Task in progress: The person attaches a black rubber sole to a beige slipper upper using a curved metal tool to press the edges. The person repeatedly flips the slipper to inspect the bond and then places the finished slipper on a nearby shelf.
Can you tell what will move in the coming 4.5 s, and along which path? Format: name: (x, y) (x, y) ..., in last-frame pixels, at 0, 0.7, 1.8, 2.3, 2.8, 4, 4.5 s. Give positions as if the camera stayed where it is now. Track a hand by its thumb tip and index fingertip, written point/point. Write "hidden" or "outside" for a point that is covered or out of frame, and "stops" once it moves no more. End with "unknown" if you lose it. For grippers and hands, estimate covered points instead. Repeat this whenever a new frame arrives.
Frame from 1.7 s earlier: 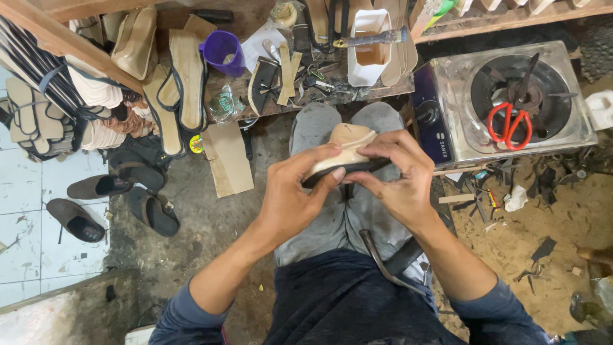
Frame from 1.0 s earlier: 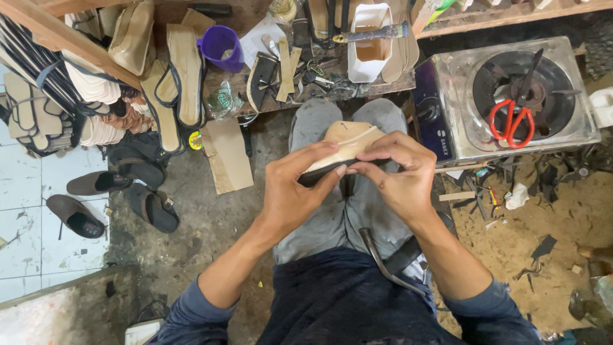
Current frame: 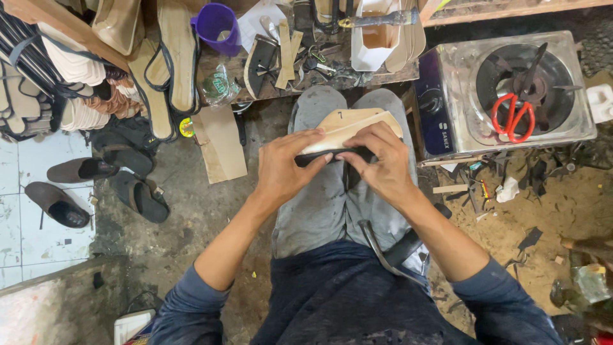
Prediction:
left hand: (328, 158)/(322, 135) (352, 163)/(353, 138) (358, 158)/(352, 148) (361, 153)/(355, 147) (367, 156)/(356, 146) (342, 165)/(332, 134) (340, 162)/(333, 139)
right hand: (341, 160)/(351, 143) (373, 161)/(378, 144) (379, 163)/(377, 142) (378, 153)/(382, 122) (385, 157)/(382, 118) (360, 161)/(355, 129) (357, 162)/(351, 135)

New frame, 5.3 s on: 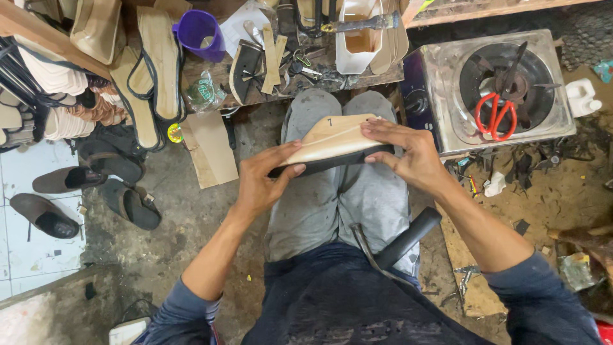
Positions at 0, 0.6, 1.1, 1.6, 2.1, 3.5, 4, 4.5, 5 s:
beige shoe with black sole: (332, 146) (326, 150) (331, 124) (332, 99) (331, 100) (329, 153) (338, 197) (336, 206) (333, 210)
curved metal hammer with black handle: (391, 254) (391, 254) (391, 254) (391, 254) (391, 254) (391, 254) (399, 251) (411, 196) (402, 195)
left hand: (301, 168)/(297, 145) (274, 127)/(283, 121) (330, 124)/(319, 91) (330, 78)/(322, 55) (329, 88)/(318, 57) (299, 68)/(312, 56) (333, 129)/(353, 127) (353, 139)/(366, 150) (343, 130)/(359, 154)
right hand: (368, 161)/(365, 128) (367, 175)/(350, 128) (339, 163)/(360, 107) (342, 83)/(343, 51) (337, 90)/(341, 55) (354, 254)/(381, 178) (413, 266)/(386, 249) (399, 192)/(395, 179) (377, 188)/(373, 180)

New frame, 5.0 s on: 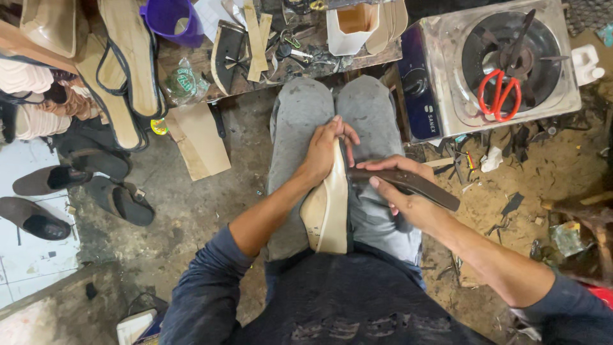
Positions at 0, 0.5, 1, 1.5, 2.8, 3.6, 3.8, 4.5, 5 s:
beige shoe with black sole: (330, 201) (331, 194) (331, 195) (332, 196) (355, 177) (348, 184) (348, 187) (344, 179) (346, 172)
curved metal hammer with black handle: (402, 187) (392, 170) (392, 153) (392, 106) (447, 243) (448, 241) (469, 218) (434, 257) (439, 257)
left hand: (337, 117)/(355, 141) (331, 115)/(353, 143) (329, 115)/(352, 143) (333, 117)/(349, 137) (377, 128)/(406, 150) (375, 148)/(400, 168) (375, 161)/(398, 171) (343, 174)/(350, 167) (355, 180)/(338, 169)
right hand: (376, 180)/(371, 171) (380, 157)/(370, 153) (369, 147)/(364, 141) (359, 132)/(354, 127) (420, 221)/(419, 201) (414, 212)/(411, 188) (414, 220)/(406, 200) (418, 242)/(411, 226) (421, 235)/(406, 223)

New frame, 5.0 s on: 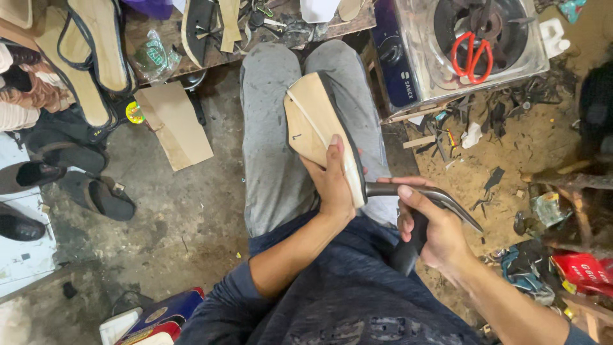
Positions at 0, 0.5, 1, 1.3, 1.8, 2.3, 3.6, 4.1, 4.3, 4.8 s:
beige shoe with black sole: (325, 137) (325, 139) (324, 140) (322, 142) (322, 143) (324, 159) (317, 141) (318, 143) (317, 146) (326, 83)
curved metal hammer with black handle: (418, 205) (411, 195) (407, 183) (406, 171) (389, 128) (391, 140) (379, 128) (392, 96) (388, 108) (398, 124)
left hand: (334, 142)/(318, 137) (339, 156)/(307, 143) (339, 159)/(308, 145) (340, 163)/(307, 149) (341, 165)/(315, 148) (317, 157)/(301, 141) (321, 111)/(326, 104) (322, 113)/(327, 107) (321, 106)/(329, 101) (334, 54)/(330, 54)
right hand: (401, 188)/(386, 180) (396, 176)/(386, 171) (388, 169)/(384, 162) (379, 160)/(378, 154) (360, 119)/(358, 116) (378, 125)/(366, 122) (372, 119)/(367, 115) (365, 106)/(360, 100) (365, 98)/(356, 96) (408, 115)/(395, 98)

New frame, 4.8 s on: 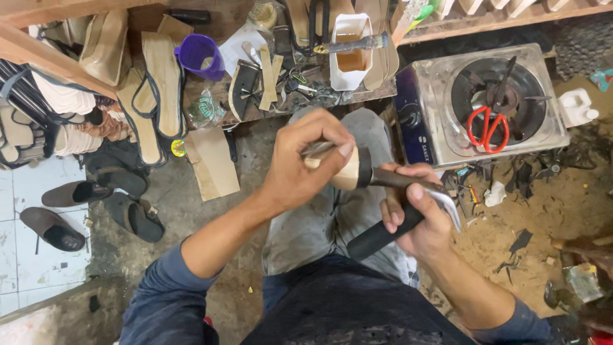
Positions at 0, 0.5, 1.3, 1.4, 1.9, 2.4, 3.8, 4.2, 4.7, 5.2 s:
beige shoe with black sole: (343, 166) (343, 180) (343, 174) (341, 172) (337, 195) (337, 183) (341, 187) stops
curved metal hammer with black handle: (408, 198) (418, 210) (428, 187) (420, 200) (418, 254) (414, 246) (397, 194) (398, 179) (395, 160) (394, 146)
left hand: (351, 143)/(348, 143) (350, 182)/(346, 176) (349, 180)/(345, 175) (348, 187)/(348, 182) (335, 208)/(351, 205) (343, 213)/(347, 201) (346, 213)/(350, 201) (349, 212)/(354, 200) (349, 209)/(351, 195) (348, 207)/(354, 195)
right hand: (417, 192)/(406, 174) (411, 219)/(402, 198) (416, 193)/(403, 177) (419, 203)/(407, 185) (413, 243)/(400, 233) (388, 236)/(385, 228) (377, 182)/(378, 177) (374, 168)/(376, 164) (366, 157)/(367, 147) (359, 149)/(361, 141)

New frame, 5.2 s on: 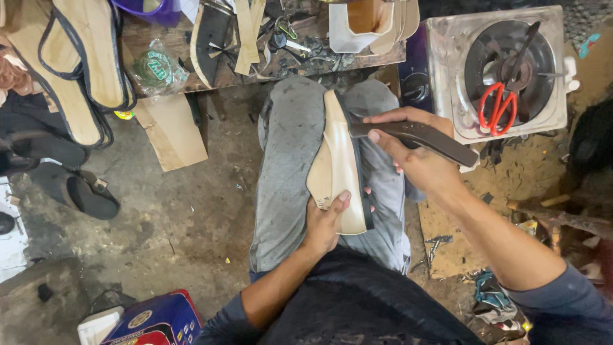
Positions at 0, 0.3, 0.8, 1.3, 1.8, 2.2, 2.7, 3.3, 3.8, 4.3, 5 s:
beige shoe with black sole: (340, 166) (339, 166) (334, 168) (349, 182) (339, 130) (343, 122) (335, 115) (326, 112) (317, 115) stops
curved metal hammer with black handle: (414, 135) (410, 117) (437, 107) (447, 138) (451, 166) (429, 167) (410, 141) (383, 128) (378, 112) (455, 164) (438, 148)
left hand: (346, 194)/(351, 178) (345, 193)/(350, 178) (339, 197)/(345, 175) (334, 203)/(354, 185) (306, 108)/(285, 81) (307, 113)/(285, 83) (311, 106)/(285, 81) (300, 104)/(274, 81) (283, 105)/(263, 81) (274, 105)/(254, 82) (282, 108)/(261, 85)
right hand: (371, 136)/(372, 124) (366, 128)/(365, 112) (387, 101)/(387, 83) (427, 123)/(421, 111) (413, 158)/(418, 140) (394, 152)/(399, 136) (367, 138)/(363, 119) (337, 129)/(332, 109) (330, 127)/(327, 107) (411, 149)/(412, 132) (393, 139)/(385, 122)

